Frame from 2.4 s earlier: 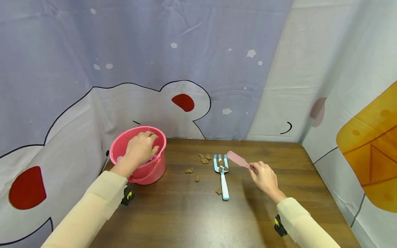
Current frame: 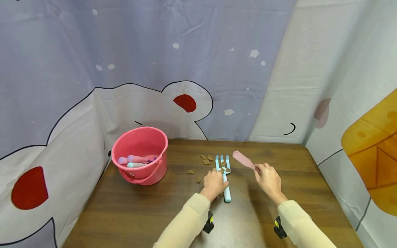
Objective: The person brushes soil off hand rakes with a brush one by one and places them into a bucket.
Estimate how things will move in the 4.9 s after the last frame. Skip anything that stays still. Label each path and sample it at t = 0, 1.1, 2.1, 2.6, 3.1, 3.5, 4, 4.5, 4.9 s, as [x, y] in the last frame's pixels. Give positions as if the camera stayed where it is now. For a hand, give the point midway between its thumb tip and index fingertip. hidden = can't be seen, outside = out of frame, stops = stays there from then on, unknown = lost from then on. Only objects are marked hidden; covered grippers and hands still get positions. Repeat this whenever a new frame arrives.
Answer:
pink brush: [249, 163] [251, 165] [250, 166] [250, 166] [250, 166] [248, 165] [240, 166] [231, 168] [223, 170]
light blue hand rake with white handle: [225, 178] [225, 177] [220, 172] [216, 172] [212, 172] [208, 173] [208, 173] [206, 173] [204, 173]
left hand: [224, 177] [226, 186] [215, 178] [209, 175] [205, 176] [202, 178] [200, 177] [199, 176] [197, 177]
right hand: [253, 168] [256, 169] [255, 171] [255, 171] [255, 170] [252, 170] [245, 170] [236, 171] [229, 173]

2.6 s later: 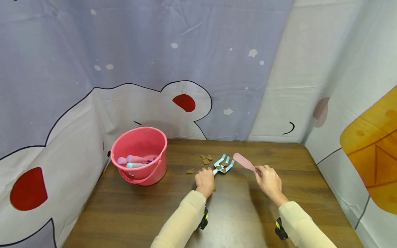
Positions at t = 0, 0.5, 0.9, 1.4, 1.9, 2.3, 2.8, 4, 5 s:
pink brush: [249, 165] [249, 166] [247, 164] [239, 165] [230, 167] [222, 169] [218, 171] [225, 168] [217, 171]
light blue hand rake with white handle: [215, 172] [212, 171] [208, 172] [207, 173] [206, 173] [204, 173] [201, 175] [193, 172] [200, 174]
left hand: [209, 174] [205, 176] [201, 178] [200, 177] [198, 176] [196, 176] [194, 177] [186, 176] [193, 177]
right hand: [254, 170] [254, 170] [252, 169] [244, 169] [235, 171] [228, 173] [225, 175] [231, 172] [224, 174]

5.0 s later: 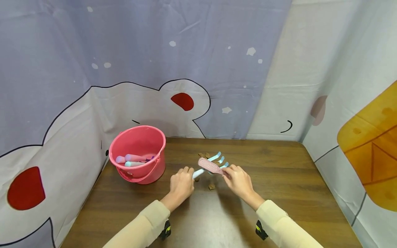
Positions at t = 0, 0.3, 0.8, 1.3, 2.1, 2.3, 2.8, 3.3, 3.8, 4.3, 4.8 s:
pink brush: [216, 169] [218, 169] [226, 168] [227, 168] [219, 171] [221, 171] [227, 170] [219, 169] [218, 172] [222, 172] [228, 173]
light blue hand rake with white handle: [199, 172] [198, 172] [189, 168] [188, 169] [195, 170] [195, 169] [190, 169] [194, 171] [195, 170] [192, 169] [188, 167]
left hand: [192, 176] [191, 174] [183, 173] [182, 173] [189, 174] [189, 174] [184, 174] [187, 175] [188, 174] [185, 173] [182, 173]
right hand: [222, 172] [224, 172] [232, 172] [233, 172] [225, 174] [227, 173] [233, 173] [225, 173] [225, 175] [228, 175] [234, 176]

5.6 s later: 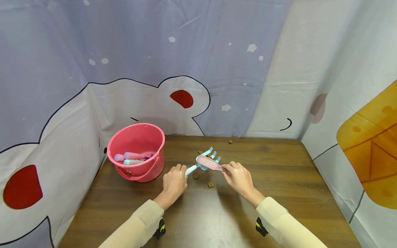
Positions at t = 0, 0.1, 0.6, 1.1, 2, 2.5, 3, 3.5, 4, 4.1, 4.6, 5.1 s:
pink brush: [216, 166] [214, 166] [217, 167] [222, 166] [228, 165] [214, 166] [221, 165] [226, 169] [225, 168] [223, 166] [216, 164] [221, 165]
right hand: [222, 169] [221, 169] [223, 169] [228, 169] [233, 168] [221, 169] [226, 169] [232, 171] [231, 171] [229, 170] [222, 167] [227, 170]

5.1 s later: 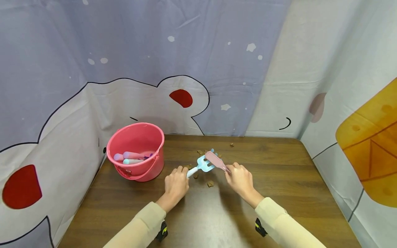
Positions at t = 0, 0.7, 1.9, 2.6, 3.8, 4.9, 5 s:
pink brush: [220, 164] [226, 170] [214, 170] [218, 168] [234, 157] [231, 156] [228, 156]
light blue hand rake with white handle: [194, 170] [190, 168] [198, 171] [199, 171] [197, 170] [204, 167] [204, 167]
left hand: [187, 175] [184, 174] [190, 175] [192, 176] [191, 175] [203, 176] [204, 175]
right hand: [226, 169] [231, 175] [220, 174] [224, 171] [239, 163] [236, 161] [233, 161]

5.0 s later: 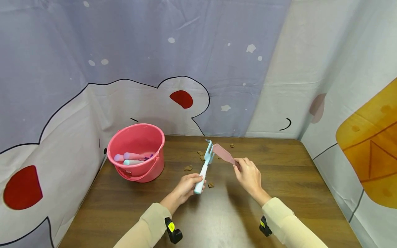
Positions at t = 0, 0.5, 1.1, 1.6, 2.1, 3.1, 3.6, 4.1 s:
pink brush: [228, 157] [219, 163] [220, 162] [227, 158] [235, 153] [219, 166] [226, 161] [233, 154]
right hand: [233, 162] [224, 166] [226, 165] [233, 161] [239, 158] [225, 168] [231, 165] [238, 160]

